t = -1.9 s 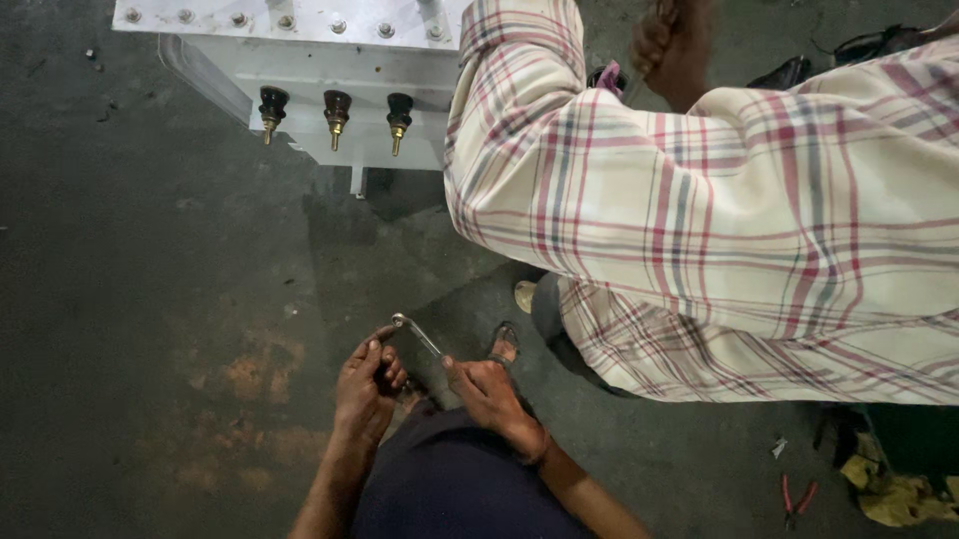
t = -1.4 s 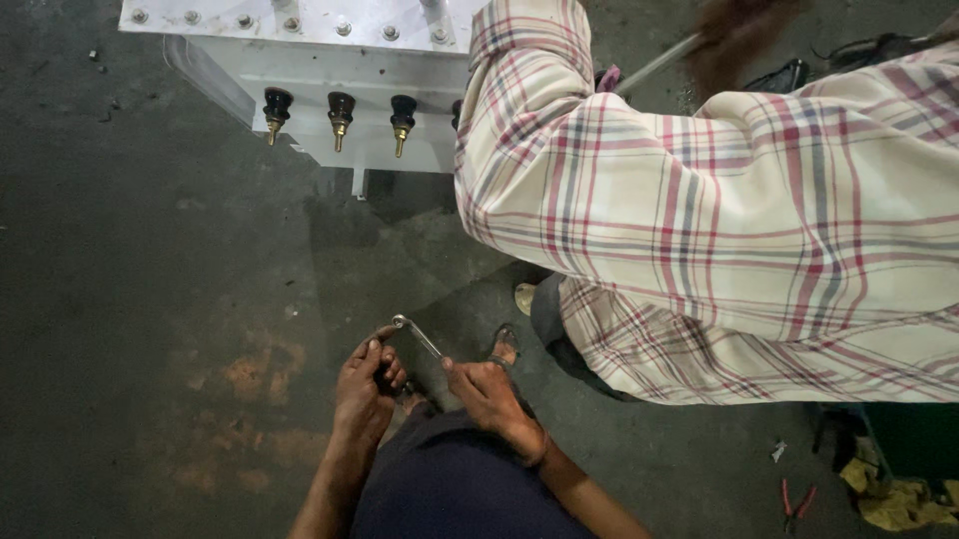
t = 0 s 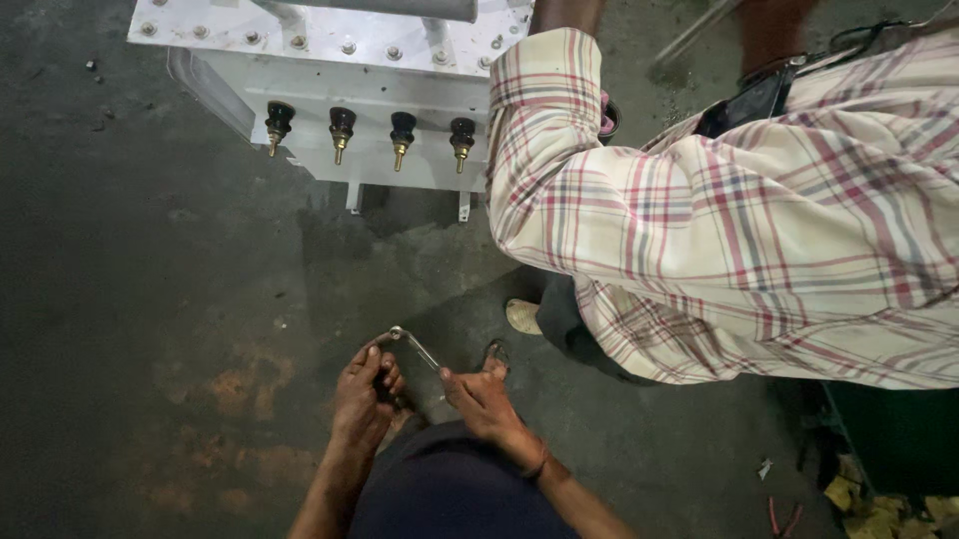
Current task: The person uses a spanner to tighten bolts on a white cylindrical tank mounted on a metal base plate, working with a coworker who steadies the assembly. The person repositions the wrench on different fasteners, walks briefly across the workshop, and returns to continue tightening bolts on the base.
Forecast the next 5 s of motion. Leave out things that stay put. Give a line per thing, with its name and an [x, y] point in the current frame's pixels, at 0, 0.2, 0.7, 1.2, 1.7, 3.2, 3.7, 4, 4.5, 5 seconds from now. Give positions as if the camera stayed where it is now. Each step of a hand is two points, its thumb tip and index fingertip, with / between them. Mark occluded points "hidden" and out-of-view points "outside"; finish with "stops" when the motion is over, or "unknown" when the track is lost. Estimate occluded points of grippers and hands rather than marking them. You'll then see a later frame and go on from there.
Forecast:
silver double-ended ring spanner: [426, 356] [426, 355] [425, 356] [452, 326] [442, 329] [440, 342] [437, 347] [437, 355] [457, 370] [491, 347]
handful of small metal nuts and bolts: hidden hidden hidden [435, 344] [441, 331] hidden hidden hidden [467, 341] [496, 317]
left hand: [373, 348]/[391, 342] [375, 347]/[393, 339] [374, 349]/[392, 340] [405, 318]/[444, 317] [418, 317]/[459, 312] [406, 324]/[453, 320] [403, 332]/[449, 324] [403, 336]/[447, 327] [423, 319]/[481, 306] [467, 304]/[523, 288]
right hand: [447, 376]/[462, 408] [451, 375]/[465, 409] [448, 373]/[462, 407] [458, 358]/[465, 352] [459, 353]/[469, 358] [464, 363]/[472, 367] [458, 365]/[467, 373] [457, 373]/[466, 377] [505, 392]/[507, 377] [495, 325]/[500, 310]

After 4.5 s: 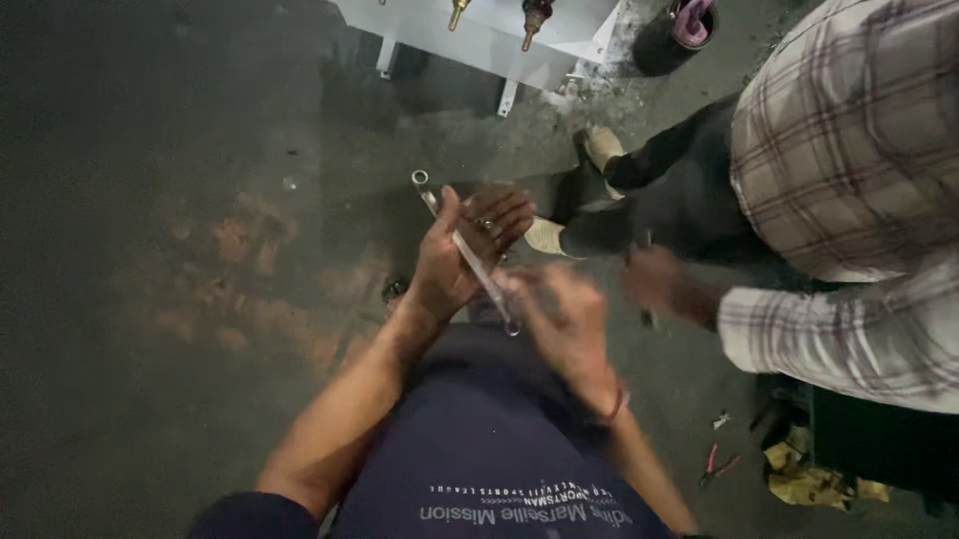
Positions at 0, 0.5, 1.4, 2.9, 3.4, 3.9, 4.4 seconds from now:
silver double-ended ring spanner: [468, 253] [510, 237] [422, 154] [436, 106] [441, 105] stops
handful of small metal nuts and bolts: [484, 226] [523, 207] hidden hidden hidden hidden hidden
left hand: [443, 192]/[508, 194] [497, 184]/[560, 183] [426, 94]/[456, 116] [431, 43]/[460, 66] [437, 40]/[466, 64] stops
right hand: [512, 285]/[518, 271] [518, 216]/[528, 201] outside outside outside outside outside

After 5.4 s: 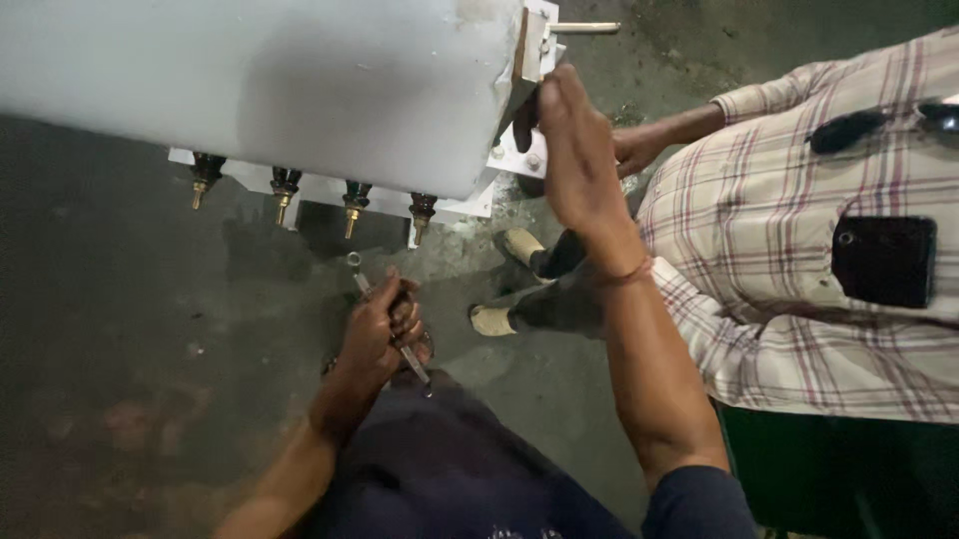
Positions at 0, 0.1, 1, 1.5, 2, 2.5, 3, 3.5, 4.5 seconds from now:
silver double-ended ring spanner: [390, 325] [387, 332] [348, 346] [462, 317] [537, 246] [566, 173] [681, 2] outside [546, 63]
left hand: [391, 272]/[411, 291] [384, 281]/[407, 298] [336, 295]/[365, 303] [437, 276]/[485, 295] [541, 226]/[549, 216] [531, 166]/[542, 175] [553, 130]/[501, 93] [557, 116]/[521, 89] [539, 95]/[508, 59]
right hand: [546, 84]/[538, 100] [551, 93]/[551, 95] [600, 117]/[597, 105] [450, 363]/[475, 302] [553, 267]/[537, 266] [560, 171]/[572, 173] [616, 59]/[663, 12] [613, 49]/outside [536, 73]/[542, 64]

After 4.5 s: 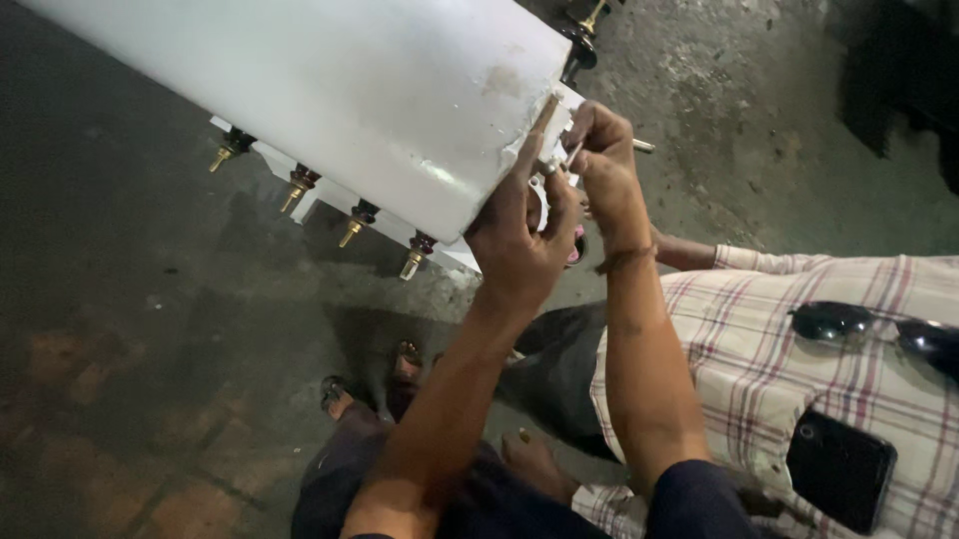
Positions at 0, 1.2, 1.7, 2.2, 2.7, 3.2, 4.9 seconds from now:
silver double-ended ring spanner: [577, 150] [594, 131] [610, 124] [696, 202] [699, 217] [719, 129] hidden
handful of small metal nuts and bolts: hidden hidden [552, 194] [564, 188] [577, 181] [590, 173] hidden
small metal bolt: hidden hidden [557, 158] [563, 142] [571, 136] [578, 131] hidden
left hand: [557, 174]/[535, 130] [546, 195]/[542, 174] [532, 166]/[553, 151] [557, 158]/[563, 137] [562, 154]/[579, 125] [569, 140]/[599, 125] [517, 224]/[512, 226]
right hand: [564, 155]/[573, 150] [578, 144]/[594, 126] [583, 145]/[616, 116] [695, 199]/[690, 185] [702, 214]/[697, 199] [703, 123]/[740, 126] [620, 143]/[637, 128]

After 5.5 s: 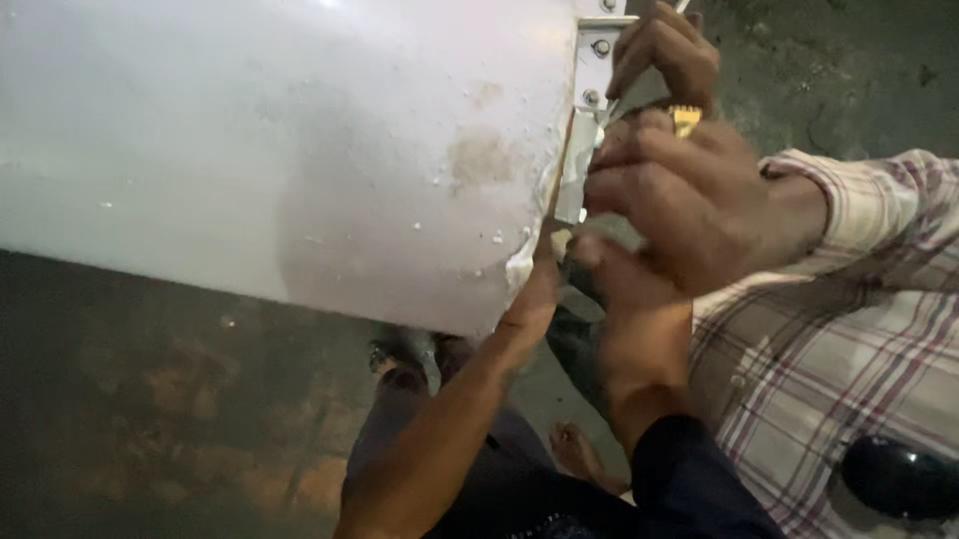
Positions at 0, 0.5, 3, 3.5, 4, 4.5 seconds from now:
silver double-ended ring spanner: [644, 60] [623, 18] hidden [530, 465] [507, 424] [515, 381]
left hand: [549, 236]/[544, 214] [562, 277]/[556, 255] [507, 313]/[509, 298] [475, 482]/[482, 468] [411, 425]/[428, 422] [393, 308]/[377, 305]
right hand: [581, 222]/[598, 186] [619, 221]/[603, 265] [532, 315]/[536, 318] [532, 462]/[548, 458] [504, 424]/[515, 429] [515, 374]/[508, 388]

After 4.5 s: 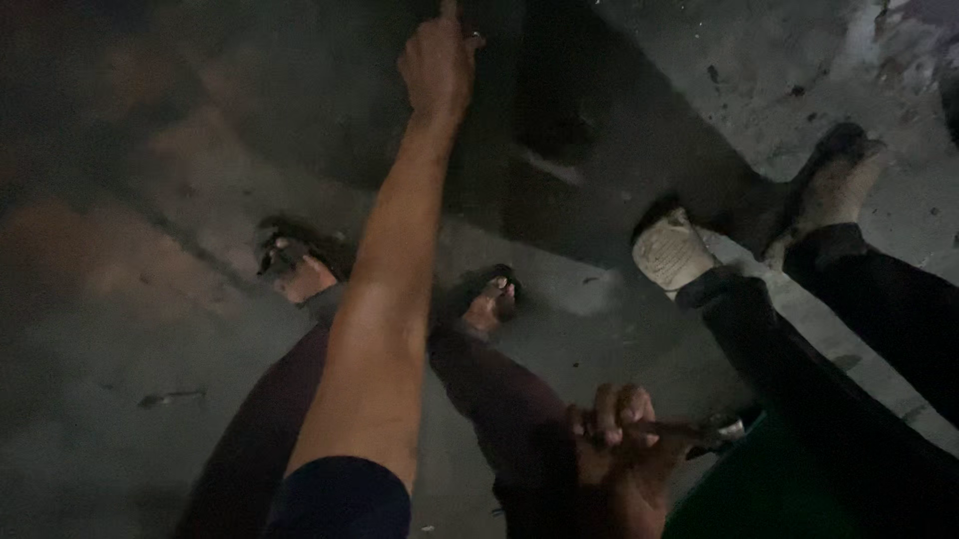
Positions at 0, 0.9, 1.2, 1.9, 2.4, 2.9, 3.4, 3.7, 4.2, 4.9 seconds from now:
silver double-ended ring spanner: [659, 430] [733, 441] outside hidden hidden hidden outside hidden hidden hidden
left hand: [485, 16]/outside [655, 499]/[653, 424] unknown
right hand: [675, 424]/[623, 418] [759, 466]/[696, 463] outside unknown

